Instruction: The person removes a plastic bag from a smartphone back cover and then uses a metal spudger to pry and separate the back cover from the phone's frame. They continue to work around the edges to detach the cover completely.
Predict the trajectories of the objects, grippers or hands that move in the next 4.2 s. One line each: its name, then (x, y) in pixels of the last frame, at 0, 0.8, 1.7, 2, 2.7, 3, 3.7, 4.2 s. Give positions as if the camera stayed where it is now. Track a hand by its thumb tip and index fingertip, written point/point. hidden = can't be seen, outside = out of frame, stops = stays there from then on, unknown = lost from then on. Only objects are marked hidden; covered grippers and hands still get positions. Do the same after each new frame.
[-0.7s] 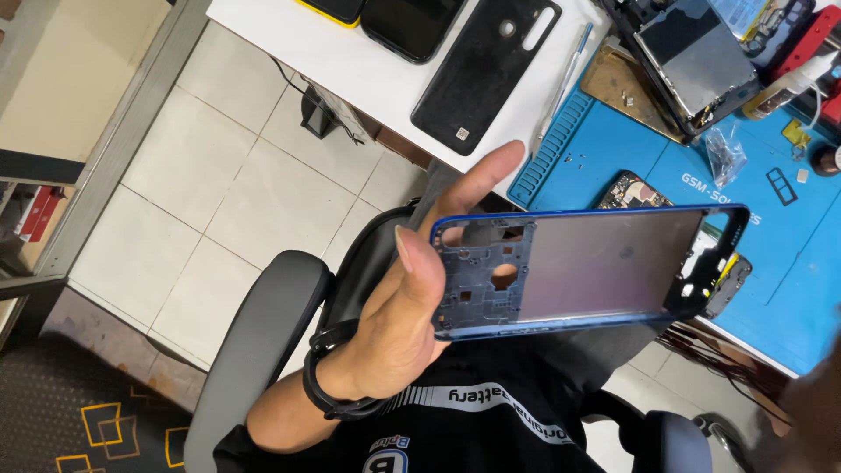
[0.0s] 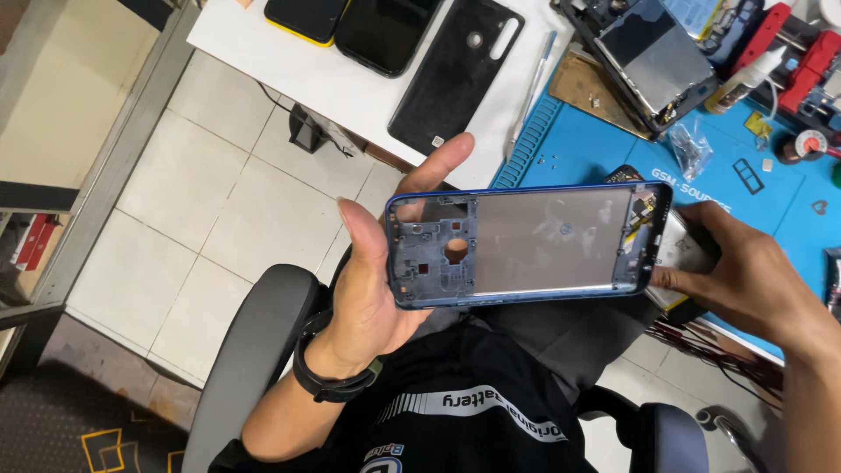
blue phone frame: (528, 246) (534, 251) (561, 306) (558, 306) (551, 307) (537, 330) (459, 372) (488, 306)
phone body with black screen and exposed battery: (673, 244) hidden (535, 341) (502, 339) (537, 321) (534, 358) (376, 421) (477, 322)
left hand: (348, 205)/(466, 141) (424, 189)/(505, 161) (436, 230)/(549, 206) (435, 240)/(549, 210) (507, 302)/(517, 213) (489, 331)/(504, 231) (440, 395)/(437, 359) (451, 285)/(452, 267)
right hand: (656, 276)/(677, 223) outside/(744, 213) (568, 374)/(568, 320) (554, 355)/(556, 320) (536, 352)/(524, 320) (572, 348)/(561, 268) (506, 391)/(492, 350) (501, 382)/(522, 294)

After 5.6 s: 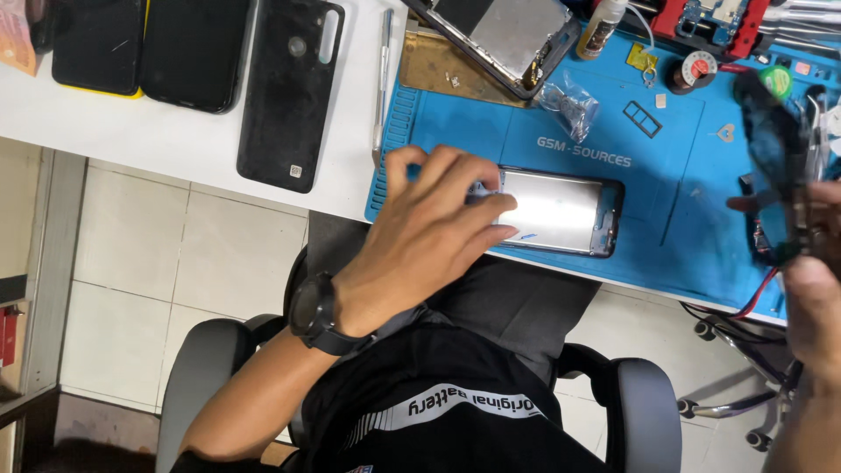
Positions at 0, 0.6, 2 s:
blue phone frame: (539, 210) (537, 212) (508, 206)
phone body with black screen and exposed battery: (778, 164) (683, 237) (692, 243)
left hand: (510, 231)/(505, 207) (500, 201)/(502, 225) (500, 195)/(497, 190)
right hand: (789, 261)/(790, 177) (658, 282)/(725, 245) (515, 188)/(523, 178)

